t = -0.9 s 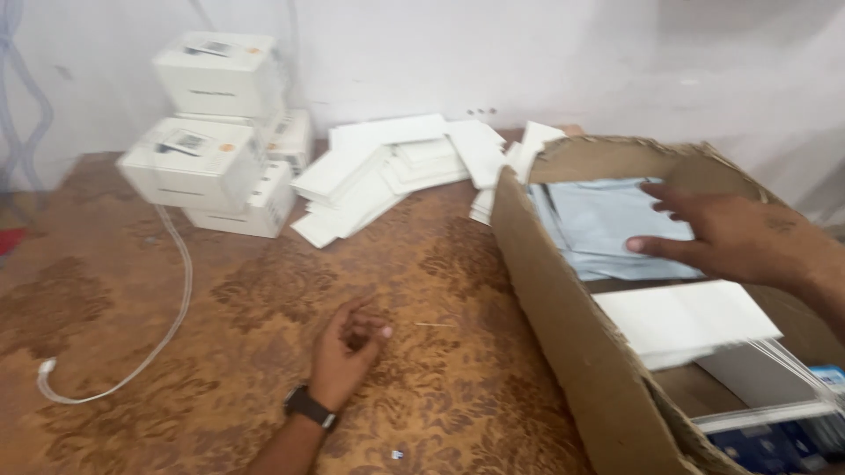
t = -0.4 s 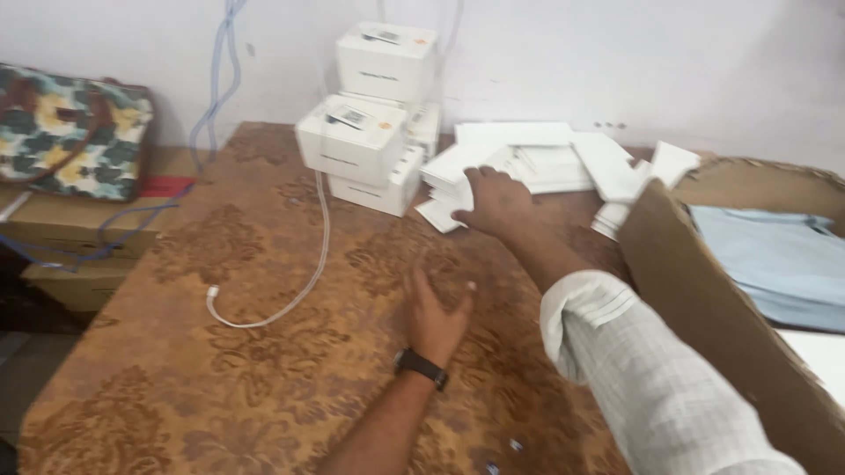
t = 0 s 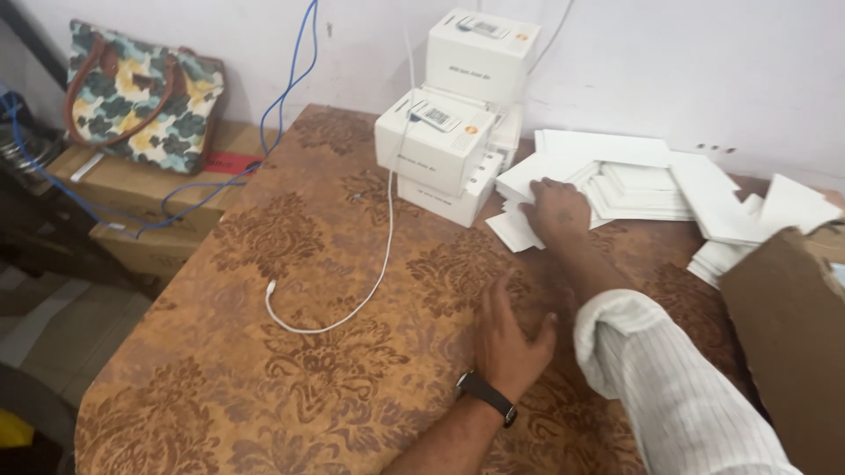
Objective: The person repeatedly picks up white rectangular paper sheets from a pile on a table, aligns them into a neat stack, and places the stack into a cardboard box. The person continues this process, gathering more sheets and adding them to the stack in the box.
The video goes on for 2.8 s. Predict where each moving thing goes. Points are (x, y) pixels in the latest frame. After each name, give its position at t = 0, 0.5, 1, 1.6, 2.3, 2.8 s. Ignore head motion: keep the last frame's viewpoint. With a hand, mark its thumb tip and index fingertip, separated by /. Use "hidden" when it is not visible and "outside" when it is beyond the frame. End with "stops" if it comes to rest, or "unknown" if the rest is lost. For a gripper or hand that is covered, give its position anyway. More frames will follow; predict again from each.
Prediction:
stack of white paper sheets: (543, 177) (592, 270) (609, 314) (662, 282) (676, 335) (657, 332)
white paper sheet: (602, 148) (602, 148) (602, 148) (602, 148) (602, 148) (586, 226)
left hand: (551, 317)/(509, 269) (550, 326)/(522, 283) (554, 275)/(528, 218) (536, 210)/(518, 185) (653, 425)/(647, 394) (581, 282)/(554, 209)
right hand: (525, 207)/(533, 190) (615, 327)/(619, 300) (595, 376)/(630, 327) (674, 327)/(658, 317) (661, 339)/(651, 326) (692, 340)/(665, 329)

